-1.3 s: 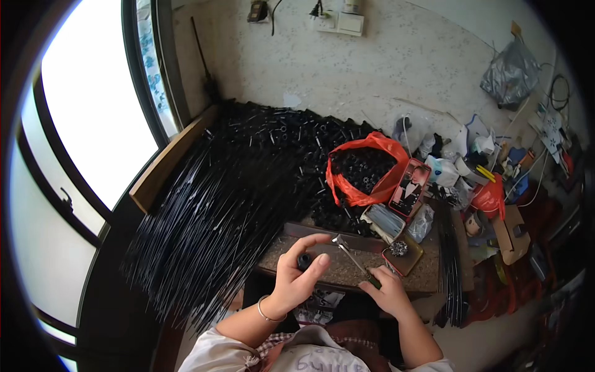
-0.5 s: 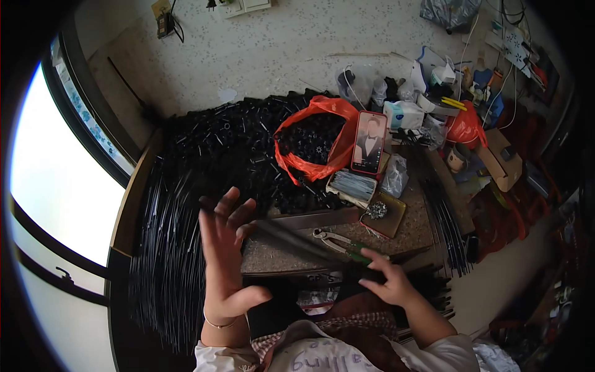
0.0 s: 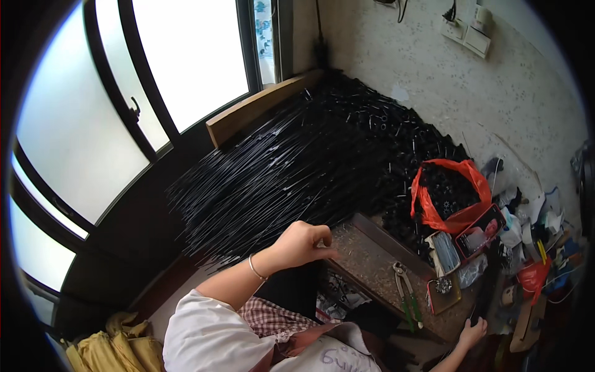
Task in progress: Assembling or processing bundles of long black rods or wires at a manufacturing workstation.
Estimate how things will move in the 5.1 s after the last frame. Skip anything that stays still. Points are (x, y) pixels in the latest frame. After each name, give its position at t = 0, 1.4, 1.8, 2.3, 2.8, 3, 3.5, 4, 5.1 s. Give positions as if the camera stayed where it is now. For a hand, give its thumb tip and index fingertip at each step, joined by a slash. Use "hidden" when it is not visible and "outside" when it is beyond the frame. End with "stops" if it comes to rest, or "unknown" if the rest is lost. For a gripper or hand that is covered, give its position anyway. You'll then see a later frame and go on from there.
bundle of long black rods: hidden (389, 78) (442, 147) (455, 207) (442, 199) (452, 193) (482, 206) (533, 241) (449, 228)
left hand: (342, 261)/(332, 253) (396, 106)/(388, 112) (453, 193)/(443, 187) (451, 238)/(453, 235) (446, 228)/(446, 231) (456, 221)/(460, 218) (471, 226)/(473, 232) (439, 117)/(439, 122) (451, 264)/(456, 259)
right hand: (473, 332)/(484, 327) (436, 315)/(436, 310) (430, 332)/(434, 325) (413, 297)/(407, 290) (512, 271)/(501, 265) (511, 267)/(499, 265) (468, 262)/(462, 260) (519, 272)/(512, 264) (421, 293)/(416, 282)

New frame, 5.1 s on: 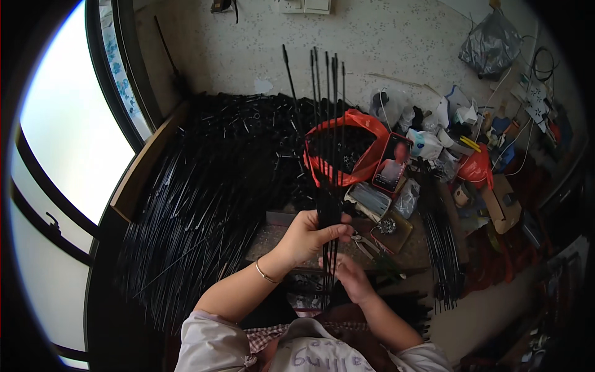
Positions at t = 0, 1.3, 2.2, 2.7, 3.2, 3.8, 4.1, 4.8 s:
bundle of long black rods: (329, 205) (308, 243) (309, 242) (312, 230) (320, 239) (322, 230) (330, 223) (348, 196)
left hand: (350, 236)/(356, 228) (316, 270)/(323, 265) (313, 275)/(322, 270) (323, 276)/(335, 259) (330, 281)/(345, 268) (336, 272)/(344, 256) (339, 269)/(345, 259) (370, 248)/(379, 240)
right hand: (346, 270)/(337, 262) (327, 196)/(335, 185) (313, 225)/(318, 213) (329, 255)/(313, 253) (322, 290)/(319, 274) (344, 258)/(330, 253) (345, 255)/(339, 245) (386, 195)/(387, 193)

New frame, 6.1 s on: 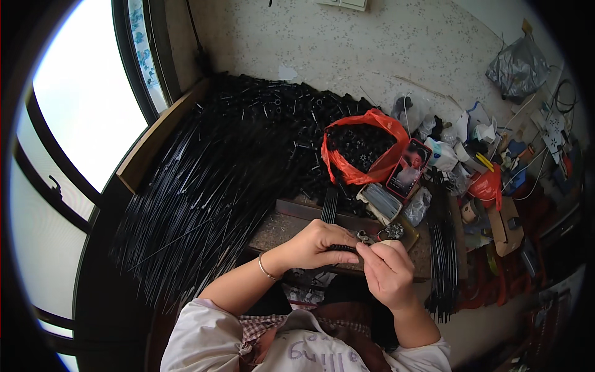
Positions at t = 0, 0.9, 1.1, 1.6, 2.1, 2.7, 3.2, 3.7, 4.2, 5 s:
bundle of long black rods: (326, 228) (323, 243) (319, 253) (320, 235) (322, 229) (324, 225) (322, 225) (320, 226) (318, 231) (315, 240)
thin metal wire: (365, 245) hidden hidden hidden (320, 273) (322, 267) (324, 268) (325, 270) (325, 273) (323, 278)
thin metal wire: hidden hidden hidden hidden (353, 170) (340, 182) (334, 182) (342, 183) (339, 182) (335, 191)
left hand: (361, 269)/(365, 256) (328, 267)/(340, 233) (324, 273)/(337, 240) (322, 274)/(331, 238) (320, 244)/(334, 224) (321, 240)/(334, 223) unknown
right hand: (378, 265)/(370, 256) (347, 287)/(337, 279) (340, 254)/(334, 251) (384, 191)/(385, 188) (358, 179)/(356, 177) (353, 194)/(350, 191) (346, 193)/(345, 191) (359, 196)/(354, 192) (357, 195)/(350, 190) (349, 200)/(347, 197)

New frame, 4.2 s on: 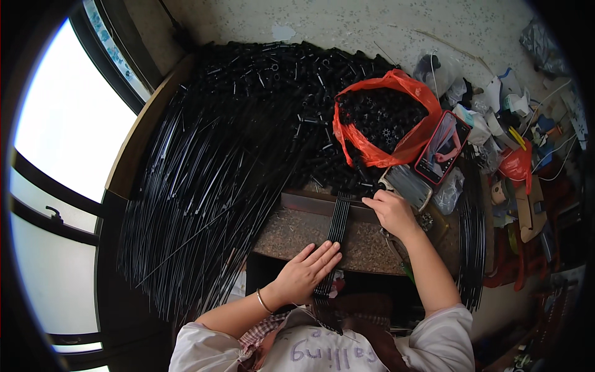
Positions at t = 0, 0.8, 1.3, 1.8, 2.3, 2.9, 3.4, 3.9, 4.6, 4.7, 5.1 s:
bundle of long black rods: (327, 275) (323, 291) (324, 301) (320, 296) (329, 284) hidden hidden (334, 280) (324, 290) (322, 297) (318, 304)
thin metal wire: (334, 329) (332, 336) (340, 353) hidden hidden hidden hidden hidden hidden hidden hidden
thin metal wire: (357, 200) (351, 223) (359, 210) hidden hidden hidden hidden hidden hidden hidden hidden
thin metal wire: hidden hidden hidden hidden hidden (403, 195) (364, 210) (354, 211) (355, 219) (354, 228) (347, 235)
right hand: (382, 220)/(372, 213) (371, 235)/(368, 231) (366, 238)/(371, 229) (414, 225)/(415, 223) (416, 211)/(418, 207) (411, 209)/(411, 205) (385, 224)/(380, 221) (374, 220)/(370, 217) (385, 233)/(378, 230) (384, 241)/(377, 238) (379, 250)/(373, 247)

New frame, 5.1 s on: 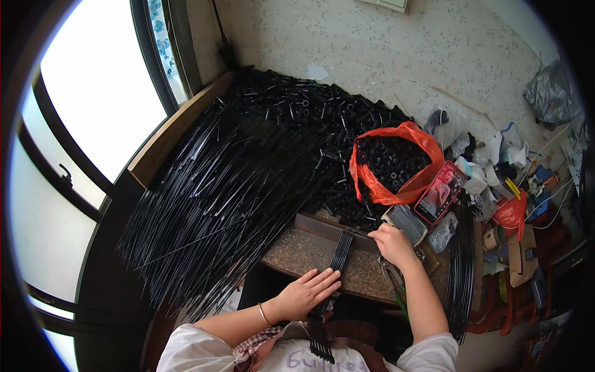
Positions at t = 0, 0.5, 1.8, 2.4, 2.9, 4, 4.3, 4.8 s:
bundle of long black rods: (327, 290) (328, 298) (453, 339) (363, 312) (362, 292) (338, 361) (321, 367) (325, 353)
thin metal wire: (358, 233) hidden hidden hidden (379, 252) (348, 323) (339, 328) (346, 308)
black plastic runner tube: hidden hidden hidden hidden (353, 145) (319, 284) (323, 308) (312, 296)
left hand: (320, 314)/(346, 289) (331, 336)/(343, 299) outside (406, 299)/(426, 268) (355, 158)/(360, 150) (339, 294)/(337, 294) (348, 317)/(346, 314) (332, 315)/(338, 306)
right hand: (382, 247)/(378, 244) (358, 333)/(341, 281) (482, 333)/(467, 322) (387, 284)/(375, 282) (379, 260)/(368, 261) (366, 333)/(362, 329) (347, 337)/(344, 333) (350, 318)/(355, 313)

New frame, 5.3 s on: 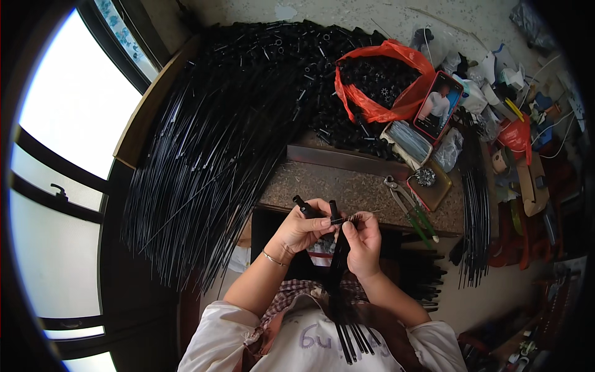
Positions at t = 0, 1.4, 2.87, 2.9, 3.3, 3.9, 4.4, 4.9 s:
bundle of long black rods: (337, 284) (346, 285) (351, 298) (351, 298) (355, 304) (304, 310) (313, 298) (358, 322)
thin metal wire: (346, 219) (347, 218) (357, 229) (358, 229) hidden hidden hidden hidden
black plastic runner tube: (306, 207) (315, 220) hidden hidden hidden hidden hidden hidden
black plastic notched cap: (335, 212) (343, 212) (359, 201) (360, 201) (350, 210) (330, 236) (341, 255) (367, 279)
left hand: (335, 228)/(335, 221) (345, 235)/(344, 225) (368, 233)/(367, 214) (369, 233)/(365, 214) (363, 240)/(358, 233) (329, 276)/(327, 256) (322, 279)/(322, 271) (359, 310)/(357, 303)
right hand: (353, 233)/(359, 227) (360, 237)/(347, 235) (360, 248)/(360, 250) (362, 248)/(361, 249) (366, 264)/(356, 255) (335, 271)/(326, 259) (340, 282)/(327, 275) (371, 313)/(362, 306)

